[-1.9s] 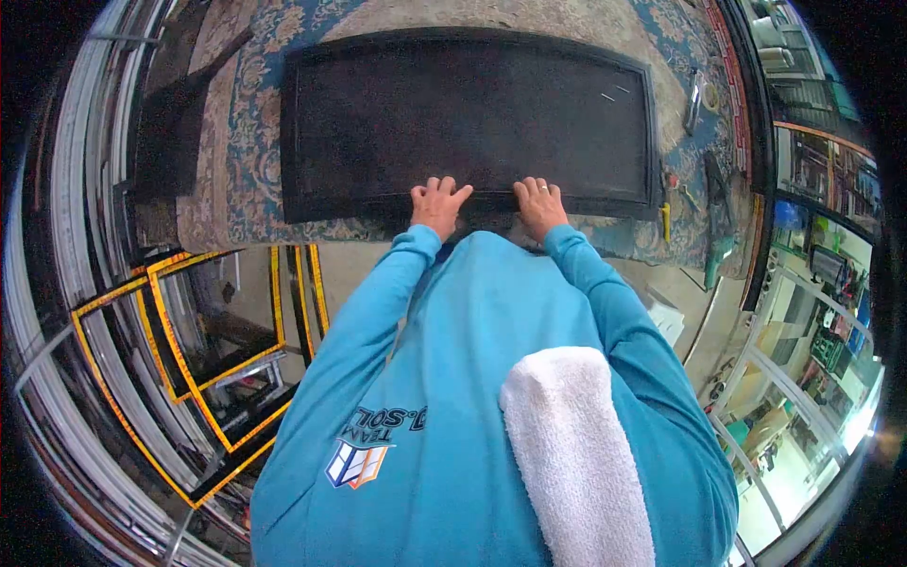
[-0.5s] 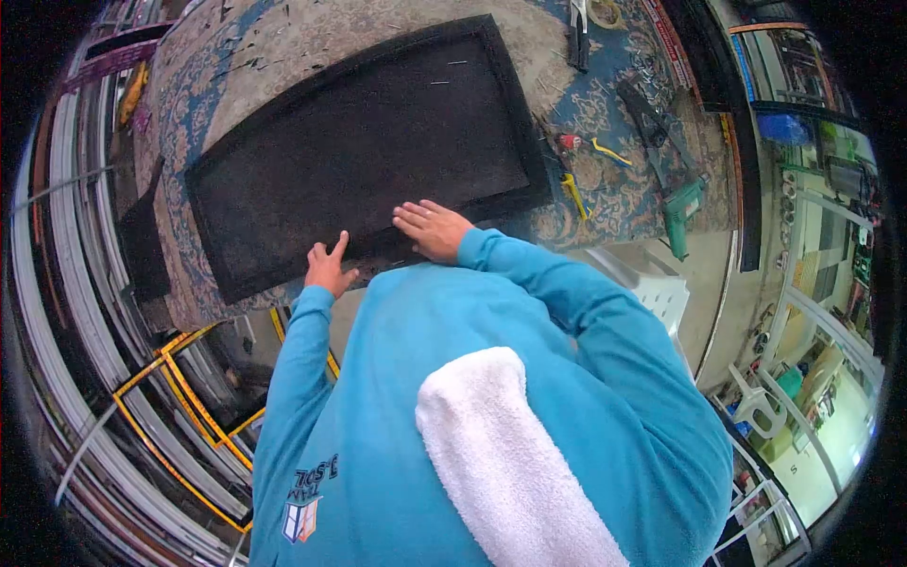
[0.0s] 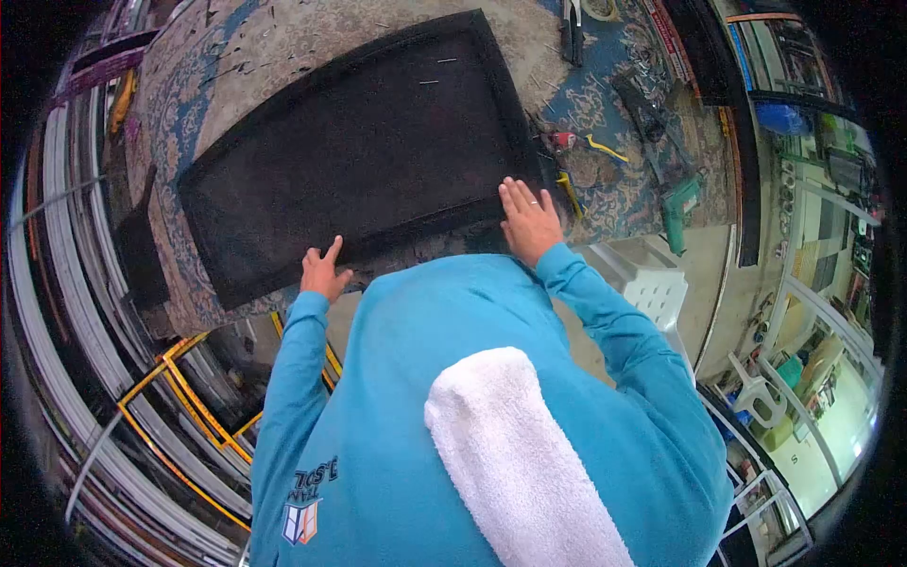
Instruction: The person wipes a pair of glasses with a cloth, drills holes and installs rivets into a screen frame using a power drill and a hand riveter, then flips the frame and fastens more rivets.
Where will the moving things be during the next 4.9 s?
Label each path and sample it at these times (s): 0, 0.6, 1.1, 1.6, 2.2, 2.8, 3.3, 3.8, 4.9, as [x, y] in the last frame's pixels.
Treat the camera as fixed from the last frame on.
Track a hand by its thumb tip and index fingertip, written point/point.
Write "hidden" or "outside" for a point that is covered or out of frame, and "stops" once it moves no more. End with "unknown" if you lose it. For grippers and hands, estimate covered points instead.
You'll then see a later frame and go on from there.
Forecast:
left hand: [348, 276]/[337, 239] [357, 275]/[341, 238] [360, 273]/[340, 242] [358, 270]/[339, 241] [352, 263]/[331, 242] [302, 286]/[279, 255] [335, 278]/[316, 238] [358, 266]/[338, 230] [356, 264]/[343, 244]
right hand: [508, 222]/[505, 186] [490, 213]/[511, 171] [486, 214]/[498, 183] [504, 219]/[507, 187] [472, 232]/[465, 202] [441, 237]/[425, 204] [412, 257]/[388, 231] [404, 249]/[373, 226] [456, 200]/[480, 162]

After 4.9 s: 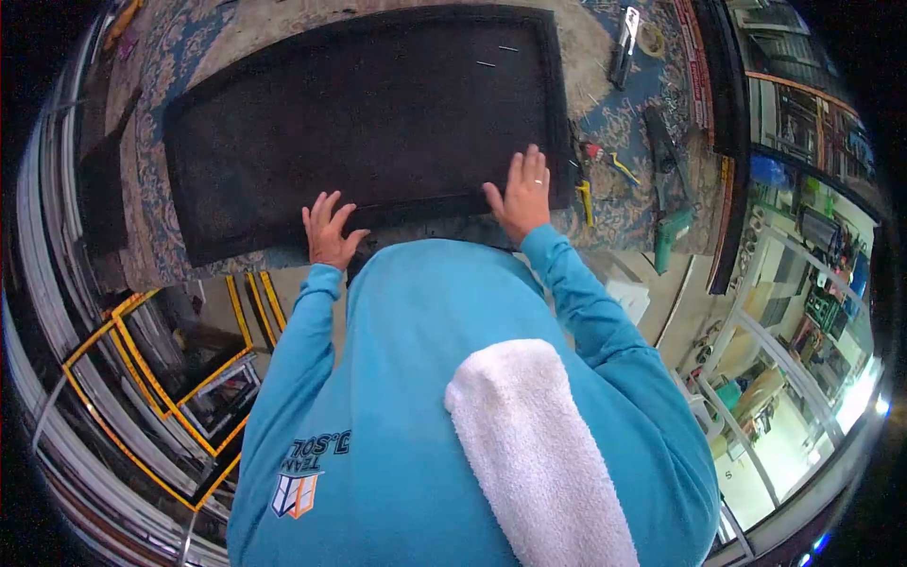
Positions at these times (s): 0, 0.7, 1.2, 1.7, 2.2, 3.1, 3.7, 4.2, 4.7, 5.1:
green power drill: [670, 234] [670, 234] [670, 234] [670, 234] [670, 234] [671, 205] [672, 259] [540, 280] [177, 304] [159, 275]
left hand: [363, 232]/[352, 208] [363, 232]/[352, 209] [363, 233]/[352, 211] [364, 233]/[353, 210] [364, 233]/[354, 209] [330, 247]/[317, 240] [237, 253]/[220, 262] [198, 251]/[188, 257] [194, 243]/[181, 226] [193, 240]/[181, 222]
right hand: [489, 186]/[521, 154] [494, 196]/[526, 169] [493, 188]/[526, 159] [501, 156]/[537, 129] [508, 151]/[541, 127] [643, 223]/[675, 215] [676, 260]/[673, 250] [575, 302]/[546, 269] [186, 322]/[190, 279] [164, 288]/[172, 254]

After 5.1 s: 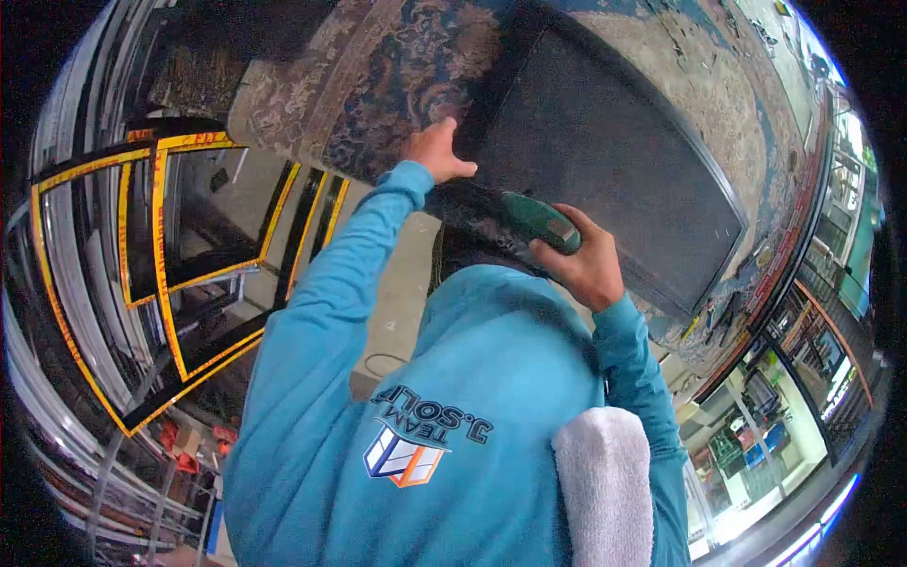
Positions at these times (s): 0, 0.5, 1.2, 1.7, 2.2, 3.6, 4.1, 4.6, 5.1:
green power drill: [539, 223] [526, 205] [520, 198] [508, 182] [511, 179] [509, 179] [543, 195] [709, 345] [719, 352]
left hand: [472, 165]/[450, 122] [472, 165]/[450, 127] [472, 166]/[449, 127] [471, 165]/[452, 126] [470, 166]/[453, 128] [472, 167]/[450, 122] [473, 166]/[449, 122] [476, 170]/[460, 131] [441, 162]/[413, 148]
right hand: [539, 247]/[557, 211] [527, 231]/[546, 196] [520, 221]/[541, 189] [512, 201]/[535, 179] [518, 199]/[536, 176] [514, 201]/[527, 179] [542, 223]/[555, 199] [699, 356]/[713, 343] [701, 361]/[727, 358]

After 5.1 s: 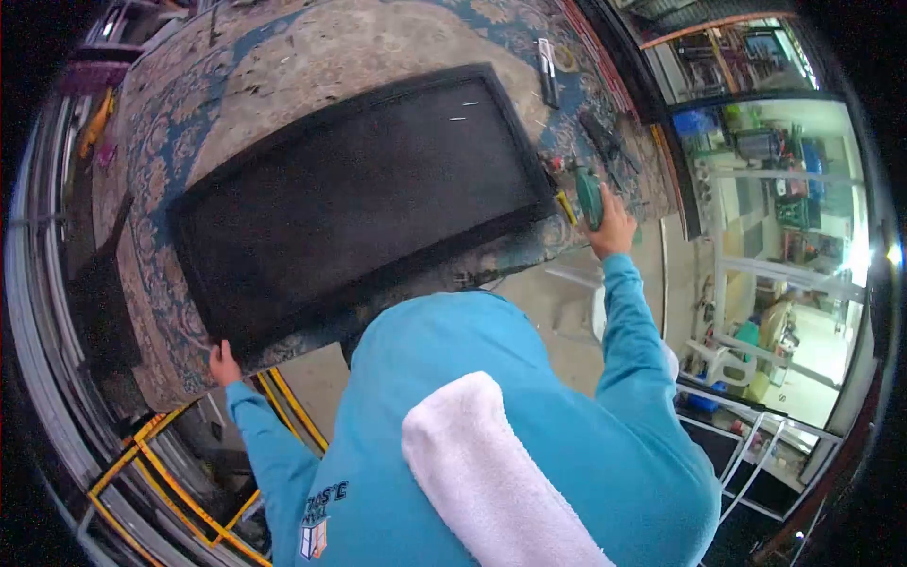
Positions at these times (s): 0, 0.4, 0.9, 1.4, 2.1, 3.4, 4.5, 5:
black hand riveter: [602, 139] [602, 139] [599, 138] [569, 88] [418, 188] [344, 265] [391, 234] [365, 266]
handful of silver rivets: hidden hidden hidden hidden [597, 96] [368, 213] [331, 210] [331, 210]
single silver rivet: hidden hidden hidden hidden hidden hidden [232, 250] [248, 265]
left hand: [228, 342]/[218, 347] [325, 369]/[319, 373] [345, 326]/[337, 328] [393, 244]/[372, 231] [464, 182]/[456, 187] [380, 248]/[376, 254] [231, 257]/[226, 253] [242, 269]/[244, 263]
right hand: [587, 227]/[608, 188] [606, 211]/[611, 176] [615, 144]/[618, 135] [581, 94]/[591, 90] [589, 104]/[600, 92] [347, 201]/[350, 204] [361, 278]/[374, 278] [356, 313]/[347, 296]

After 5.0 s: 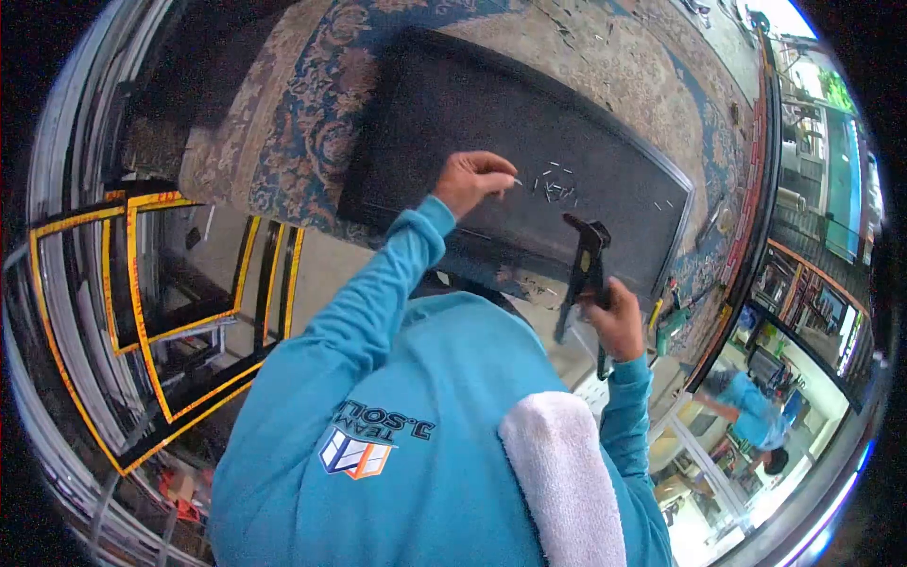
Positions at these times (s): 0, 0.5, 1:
black hand riveter: [587, 269] [565, 267] [560, 282]
single silver rivet: [516, 181] [537, 220] [526, 258]
left hand: [507, 178]/[510, 175] [519, 208]/[527, 215] [514, 246]/[518, 249]
right hand: [587, 308]/[587, 291] [571, 315]/[560, 288] [580, 325]/[561, 294]

